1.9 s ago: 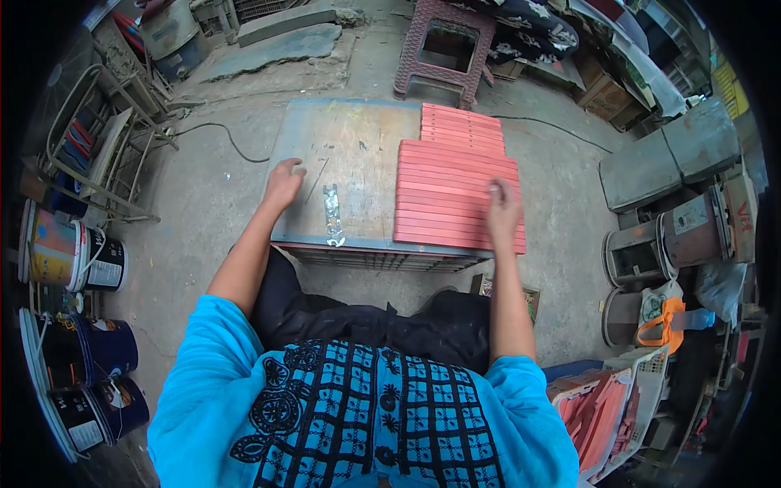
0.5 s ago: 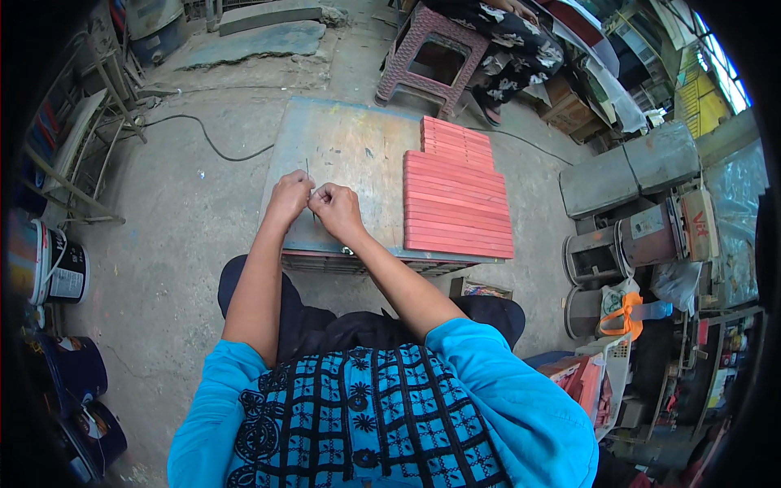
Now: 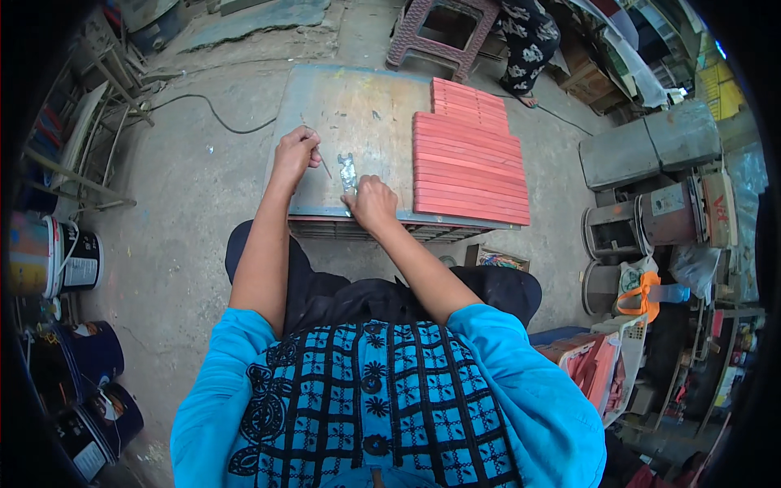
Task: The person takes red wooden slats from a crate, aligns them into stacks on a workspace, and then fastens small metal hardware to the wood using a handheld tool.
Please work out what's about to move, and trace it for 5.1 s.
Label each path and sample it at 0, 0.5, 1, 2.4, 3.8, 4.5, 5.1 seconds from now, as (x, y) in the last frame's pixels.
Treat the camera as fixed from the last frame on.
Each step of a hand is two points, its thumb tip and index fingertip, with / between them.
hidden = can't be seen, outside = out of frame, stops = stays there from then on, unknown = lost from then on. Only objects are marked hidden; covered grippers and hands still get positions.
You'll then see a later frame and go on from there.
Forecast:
flat shiny metal template tool: (349, 181) (358, 187) (522, 237) (510, 233) (552, 206) (557, 202) (561, 205)
thin dark marking stick: (322, 161) (318, 150) (431, 186) (481, 201) (482, 206) (486, 207) (490, 210)
left hand: (317, 139)/(319, 143) (302, 131)/(306, 131) (432, 168)/(434, 170) (480, 208)/(479, 209) (478, 212)/(479, 211) (481, 212)/(482, 210) (477, 217)/(481, 206)
right hand: (350, 190)/(363, 190) (373, 198)/(375, 203) (529, 248)/(519, 245) (510, 252)/(508, 246) (547, 215)/(543, 222) (539, 208)/(538, 219) (562, 223)/(557, 223)

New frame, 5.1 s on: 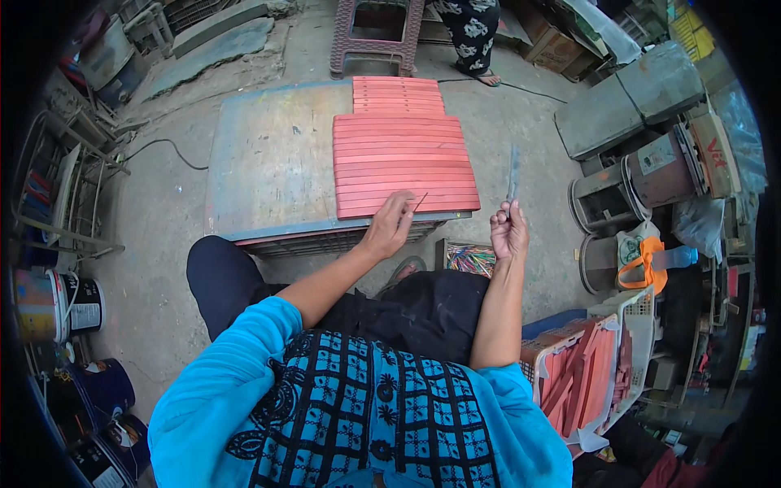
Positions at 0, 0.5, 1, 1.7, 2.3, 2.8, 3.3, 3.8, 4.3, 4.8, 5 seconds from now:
flat shiny metal template tool: (512, 181) (315, 212) hidden hidden hidden (290, 199) stops
left hand: (408, 214)/(411, 201) (277, 195)/(273, 177) (296, 161)/(286, 141) (343, 134)/(339, 113) (344, 133)/(337, 114) (337, 150)/(333, 130) (339, 144)/(332, 123) (328, 135)/(330, 126) (322, 157)/(323, 145) (315, 174)/(317, 161) (307, 173)/(312, 160)
right hand: (516, 201)/(511, 202) (313, 229)/(314, 237) (326, 213)/(325, 192) (329, 216)/(329, 194) (331, 212)/(329, 192) (491, 180)/(491, 174) (481, 187)/(472, 181) (480, 173)/(473, 167) (485, 171)/(476, 169) (483, 175)/(484, 172) (499, 212)/(514, 197)

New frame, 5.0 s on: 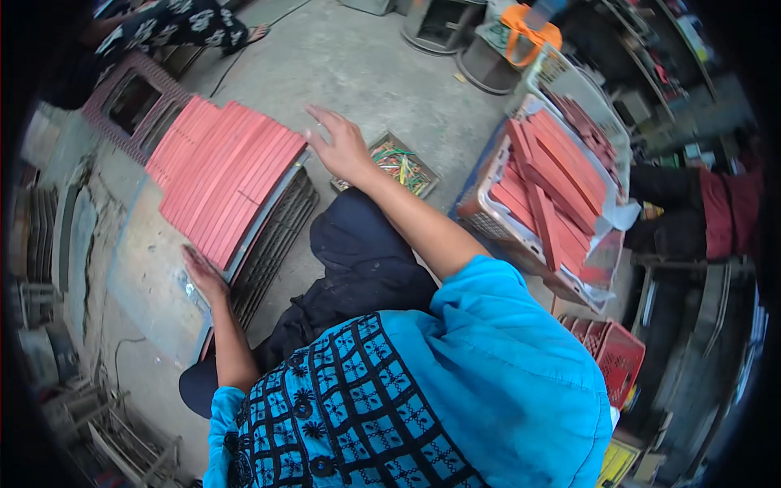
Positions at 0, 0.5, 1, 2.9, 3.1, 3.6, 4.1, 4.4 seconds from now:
small bundle of red slats: (539, 189) (544, 186) (543, 179) (216, 322) (212, 325) (207, 337) (137, 309) (160, 289)
left hand: (186, 261)/(183, 247) (191, 253)/(187, 240) (191, 275)/(177, 263) (193, 328)/(198, 299) (186, 329)/(192, 306) (181, 347)/(184, 317) (146, 388)/(140, 381) (143, 388)/(136, 376)
right hand: (313, 131)/(315, 105) (561, 195)/(568, 187) (531, 192)/(546, 169) (213, 327)/(203, 308) (208, 320)/(196, 305) (209, 351)/(183, 330) (152, 313)/(122, 303) (168, 291)/(144, 283)

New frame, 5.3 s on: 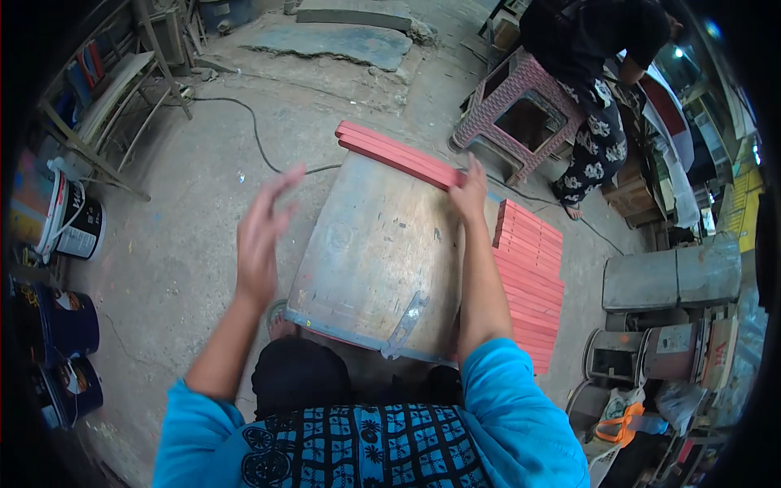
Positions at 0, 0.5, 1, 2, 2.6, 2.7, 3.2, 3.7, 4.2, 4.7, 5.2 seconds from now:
left hand: (284, 206)/(294, 168) (333, 122)/(338, 118) (324, 126)/(327, 122) (473, 248)/(474, 227) (472, 256)/(478, 233) (474, 256)/(479, 233) (479, 257)/(481, 231) (477, 254)/(475, 229) (476, 255)/(475, 230) (491, 257)/(482, 230) (494, 258)/(485, 231)
right hand: (457, 184)/(468, 154) (466, 202)/(468, 169) (466, 198)/(477, 169) (436, 342)/(443, 320) (433, 339)/(440, 319) (434, 340)/(441, 319) (438, 341)/(446, 322) (439, 342)/(448, 323) (439, 341)/(448, 322) (443, 342)/(450, 325) (447, 343)/(453, 326)

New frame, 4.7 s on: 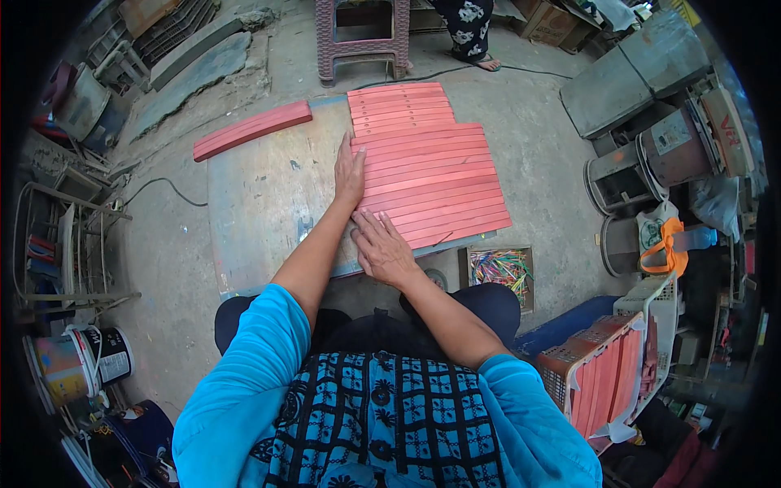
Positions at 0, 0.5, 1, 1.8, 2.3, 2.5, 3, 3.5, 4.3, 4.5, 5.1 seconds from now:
single red wooden slat: hidden hidden hidden hidden hidden hidden hidden hidden (576, 401) (578, 414) (478, 346)
left hand: (363, 149)/(348, 132) (367, 148)/(351, 132) (366, 151)/(352, 133) (362, 199)/(353, 177) (366, 198)/(356, 176) (368, 197)/(357, 176) (308, 233)/(288, 208) (284, 224)/(274, 205) (283, 215)/(268, 200) (282, 217)/(269, 200) (428, 316)/(450, 282)
right hand: (363, 251)/(359, 231) (368, 250)/(363, 231) (368, 248)/(364, 230) (537, 206)/(537, 197) (505, 205)/(505, 198) (505, 203)/(506, 196) (531, 197)/(542, 187) (576, 290)/(590, 274) (574, 370)/(582, 353) (601, 375)/(618, 364) (491, 256)/(520, 204)

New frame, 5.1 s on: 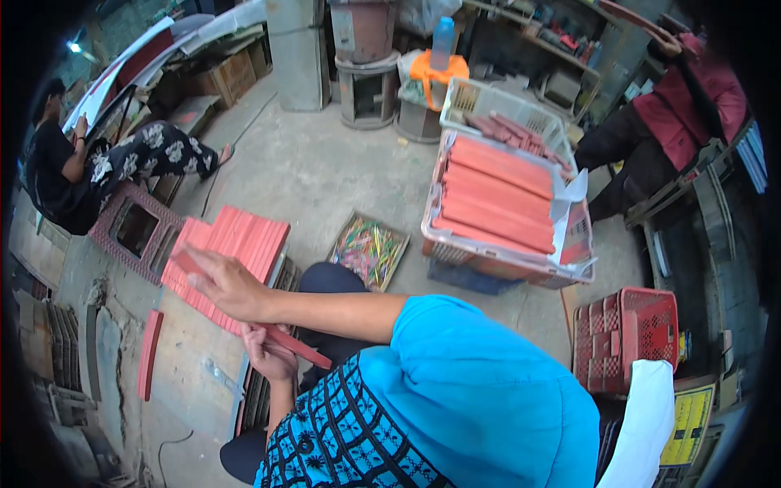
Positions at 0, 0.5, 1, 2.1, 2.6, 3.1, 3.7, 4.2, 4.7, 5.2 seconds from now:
wide row of long red slats: (244, 250) (244, 250) (244, 250) (243, 271) (242, 272) (241, 273) (237, 277) (237, 275) (216, 281) (216, 281)
single red wooden slat: (254, 317) (202, 291) (270, 200) (265, 215) (263, 217) (264, 218) (261, 219) (260, 218) (224, 175) (148, 368)
left hand: (255, 334)/(249, 306) (210, 339)/(202, 321) (193, 323)/(188, 318) (192, 306)/(188, 302) (193, 307)/(187, 303) (191, 309)/(188, 306) (214, 339)/(208, 332) (223, 333)/(211, 328) (206, 353)/(188, 347) (173, 414)/(160, 406)
right hand: (195, 282)/(188, 249) (254, 311)/(238, 291) (292, 211)/(287, 202) (282, 218)/(274, 216) (280, 218)/(273, 215) (279, 220)/(272, 216) (277, 221)/(271, 219) (277, 220)/(269, 218) (248, 185)/(247, 177) (161, 338)/(154, 339)

